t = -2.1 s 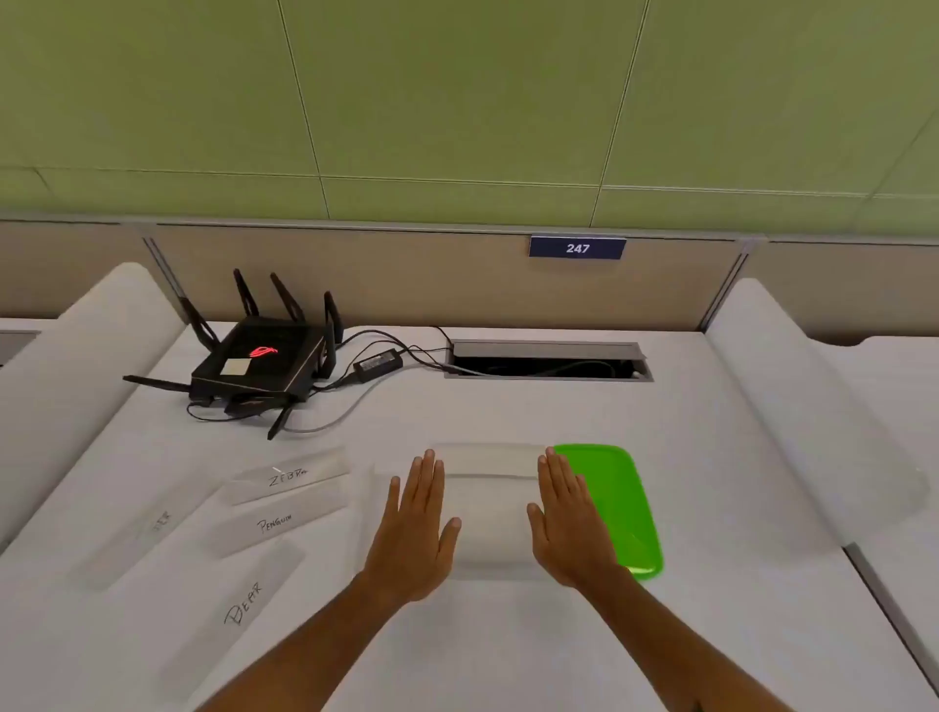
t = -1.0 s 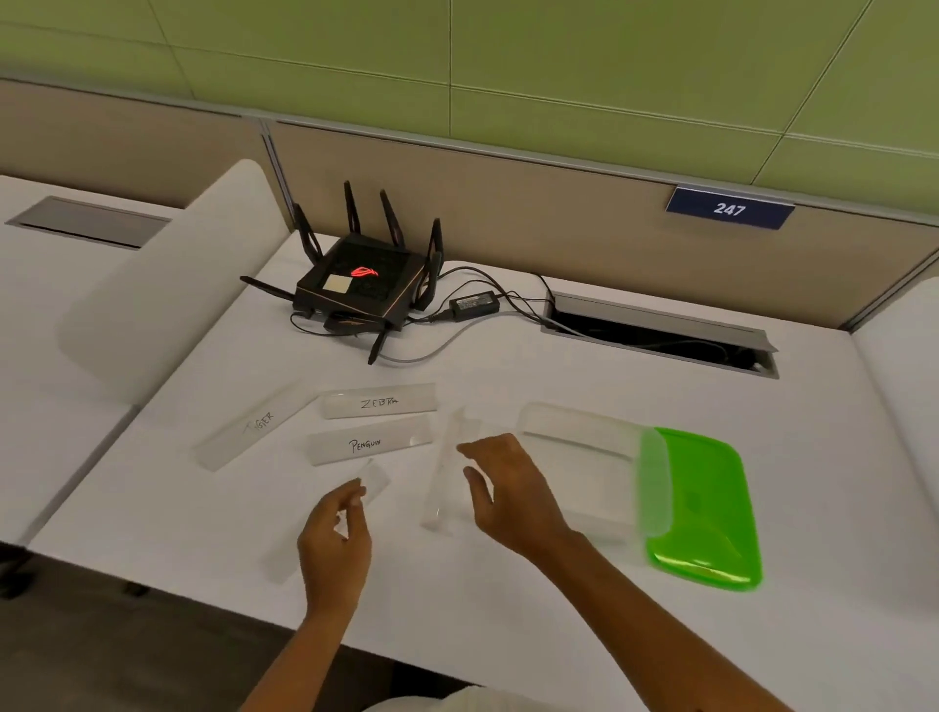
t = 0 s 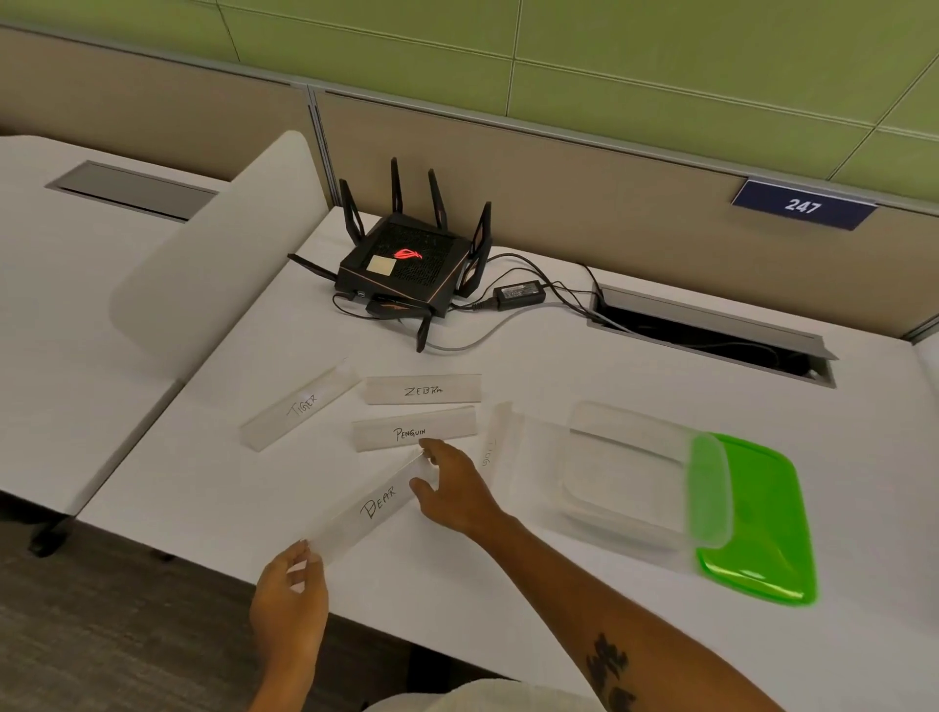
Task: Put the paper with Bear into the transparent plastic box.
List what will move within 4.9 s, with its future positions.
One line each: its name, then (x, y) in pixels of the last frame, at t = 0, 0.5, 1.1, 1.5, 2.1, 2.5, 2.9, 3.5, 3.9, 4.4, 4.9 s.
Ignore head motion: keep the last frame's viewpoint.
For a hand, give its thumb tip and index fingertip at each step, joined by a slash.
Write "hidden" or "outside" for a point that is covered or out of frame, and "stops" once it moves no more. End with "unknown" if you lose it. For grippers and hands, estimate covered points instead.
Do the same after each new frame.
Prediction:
paper strip labeled Bear: (371, 506) (421, 455) (604, 423) (660, 444) (649, 452) (647, 463) (645, 463) (649, 467) (648, 472) (643, 467) (638, 464)
left hand: (314, 551)/(307, 545) (372, 511)/(354, 493) (532, 462)/(533, 413) (590, 456)/(591, 417) (606, 459)/(587, 422) (604, 467)/(610, 466) (609, 464)/(614, 469) (615, 446)/(618, 448) (618, 456)/(617, 458) (616, 475)/(619, 464) (570, 434)/(584, 426)
right hand: (413, 482)/(425, 444) (475, 445)/(490, 403) (666, 439)/(694, 402) (725, 467)/(752, 441) (701, 469)/(719, 449) (682, 474)/(701, 456) (678, 472)/(699, 458) (693, 470)/(703, 459) (676, 479)/(679, 470) (652, 493)/(653, 481) (642, 447)/(636, 446)

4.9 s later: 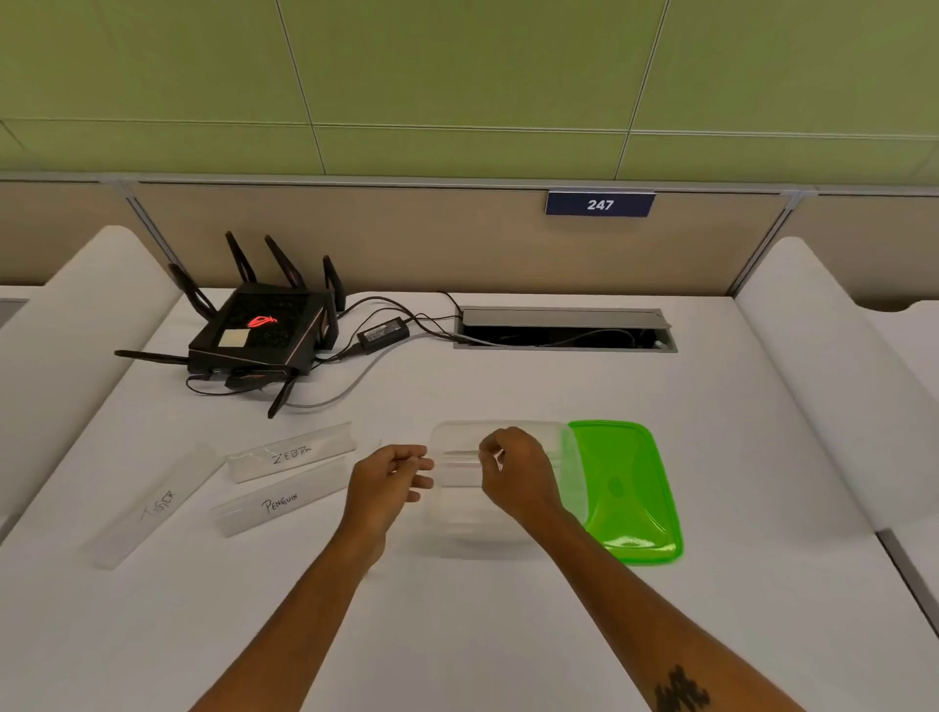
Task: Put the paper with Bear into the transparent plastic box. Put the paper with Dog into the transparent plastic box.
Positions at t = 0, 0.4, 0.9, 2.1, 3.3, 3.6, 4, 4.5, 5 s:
paper strip labeled Dog: (379, 506) (379, 506) (379, 506) (390, 515) (432, 470) (506, 454) (508, 473) (502, 496) (501, 510)
left hand: (411, 462)/(423, 451) (310, 532)/(316, 519) (327, 474)/(337, 467) (366, 454)/(375, 444) (351, 457)/(348, 442) (434, 446)/(435, 430) (445, 472)/(442, 440) (457, 492)/(464, 475) (461, 502)/(470, 491)
right hand: (487, 454)/(483, 455) (391, 446)/(392, 433) (360, 552)/(367, 545) (377, 577)/(372, 585) (507, 482)/(510, 469) (565, 454)/(573, 443) (569, 475)/(581, 460) (550, 489)/(568, 497) (544, 499)/(555, 503)

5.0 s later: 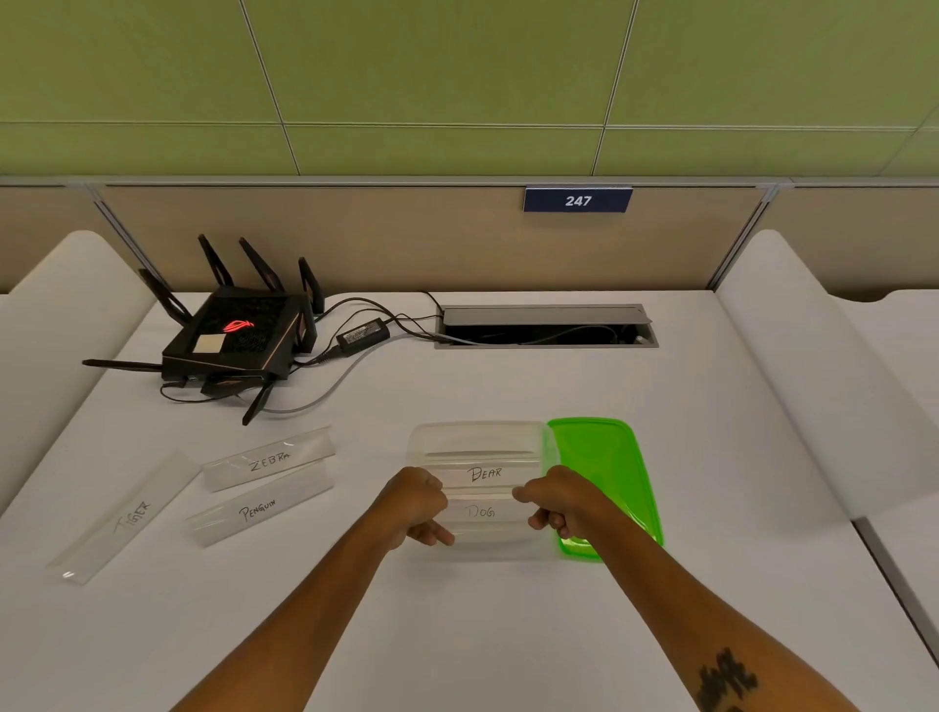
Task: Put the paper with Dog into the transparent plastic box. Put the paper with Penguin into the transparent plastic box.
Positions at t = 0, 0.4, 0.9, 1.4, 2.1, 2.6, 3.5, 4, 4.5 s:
paper strip labeled Penguin: (261, 506) (261, 506) (261, 506) (261, 506) (261, 506) (261, 503) (280, 474) (399, 420) (486, 450)
left hand: (438, 506)/(447, 494) (444, 500)/(445, 494) (451, 483)/(447, 490) (391, 464)/(399, 461) (194, 528)/(177, 524) (193, 526)/(183, 513) (218, 493)/(198, 466) (337, 436)/(318, 405) (429, 462)/(415, 416)
right hand: (522, 500)/(534, 503) (523, 499)/(538, 505) (524, 500)/(537, 501) (497, 454)/(511, 454) (292, 490)/(329, 448) (289, 481)/(324, 441) (324, 457)/(352, 420) (456, 414)/(483, 380) (546, 442)/(568, 420)

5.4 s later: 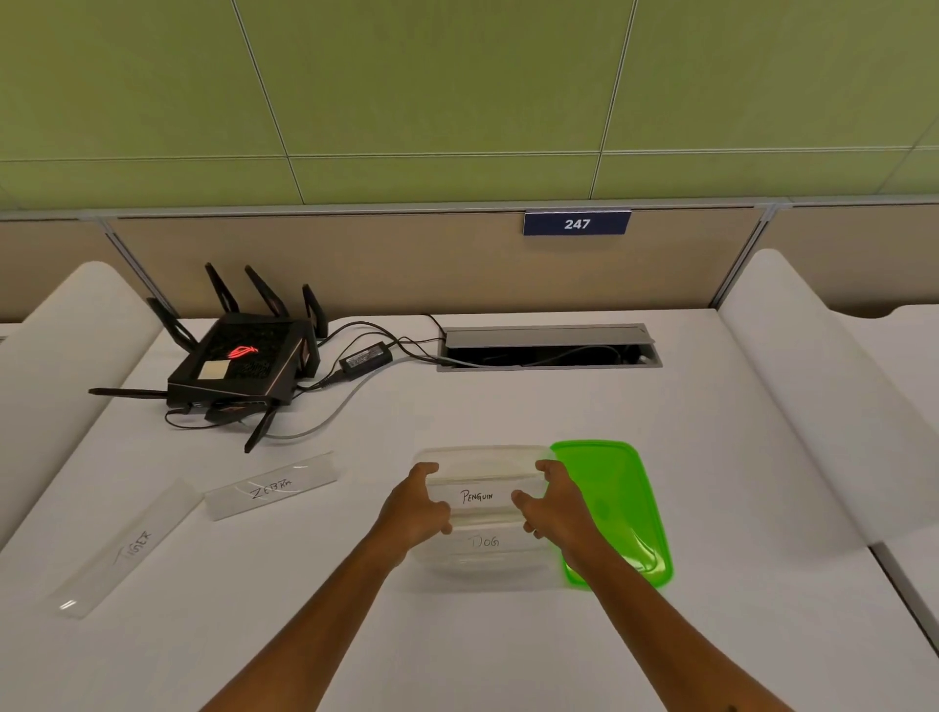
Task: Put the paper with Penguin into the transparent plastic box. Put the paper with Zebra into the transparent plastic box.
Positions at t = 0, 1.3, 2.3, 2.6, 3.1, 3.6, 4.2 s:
paper strip labeled Zebra: (270, 486) (270, 486) (270, 487) (272, 495) (303, 489) (447, 484) (485, 515)
left hand: (441, 519)/(438, 467) (229, 508)/(225, 495) (219, 500)/(197, 480) (211, 512)/(181, 486) (230, 515)/(189, 479) (380, 508)/(346, 455) (436, 530)/(412, 478)
right hand: (518, 495)/(535, 467) (315, 472)/(342, 440) (287, 473)/(319, 437) (293, 476)/(322, 440) (342, 477)/(366, 435) (502, 484)/(522, 448) (534, 512)/(553, 481)

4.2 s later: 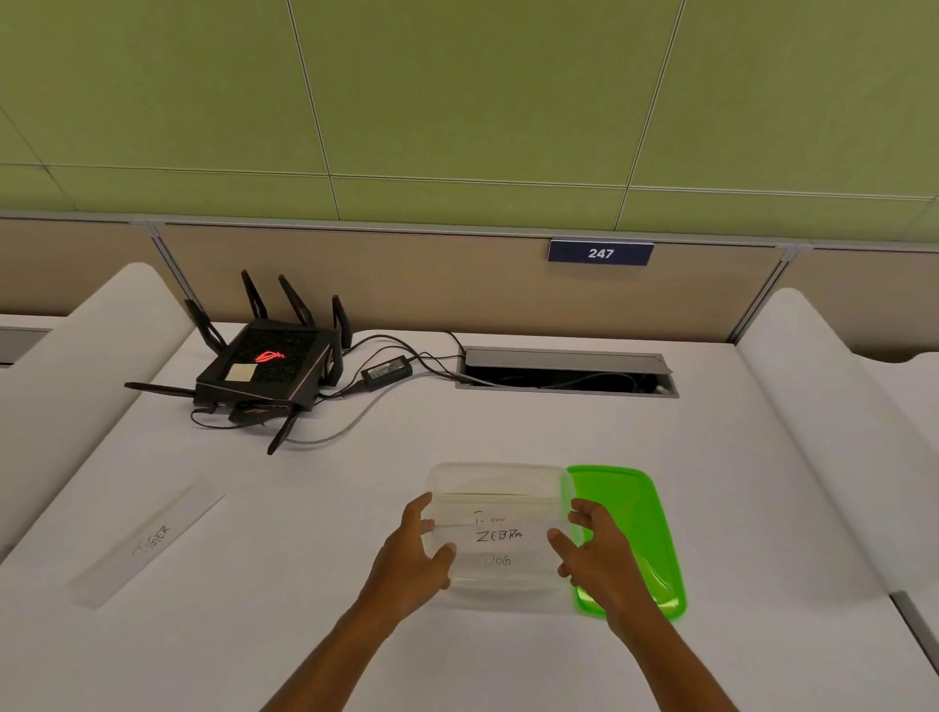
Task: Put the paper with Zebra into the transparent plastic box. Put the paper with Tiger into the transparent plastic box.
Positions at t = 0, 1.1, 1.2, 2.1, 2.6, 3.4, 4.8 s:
paper strip labeled Zebra: (499, 533) (497, 555) stops
paper strip labeled Tiger: (150, 540) (150, 540) (150, 540) (150, 540) (150, 540) (145, 542) (428, 507)
left hand: (453, 543)/(431, 490) (461, 540)/(446, 500) (441, 527)/(433, 494) (122, 600)/(116, 592) (99, 615)/(63, 603) (104, 602)/(80, 582) (368, 547)/(350, 495)
right hand: (550, 532)/(570, 503) (532, 543)/(551, 519) (516, 533)/(531, 510) (232, 572)/(255, 533) (193, 532)/(234, 484) (162, 527)/(203, 474) (480, 525)/(511, 468)

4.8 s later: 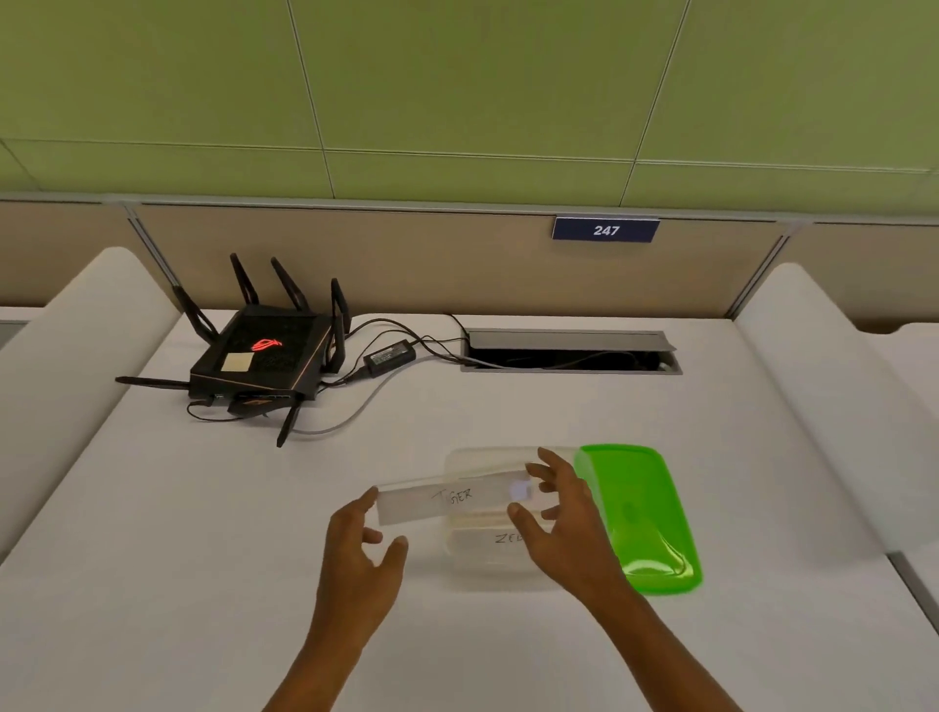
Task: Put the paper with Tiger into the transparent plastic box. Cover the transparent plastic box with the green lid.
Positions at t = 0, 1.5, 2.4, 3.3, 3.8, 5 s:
paper strip labeled Tiger: (453, 495) (516, 534) stops
green plastic lid: (638, 515) (638, 515) (638, 515) (650, 497) (700, 428) (524, 493)
left hand: (397, 538)/(375, 487) (472, 570)/(455, 518) (511, 547)/(482, 488) (533, 574)/(502, 516) (543, 559)/(507, 494) (452, 486)/(449, 461)
right hand: (510, 511)/(537, 453) (558, 525)/(587, 488) (641, 536)/(640, 522) (650, 571)/(644, 567) (764, 482)/(759, 464) (600, 474)/(598, 456)

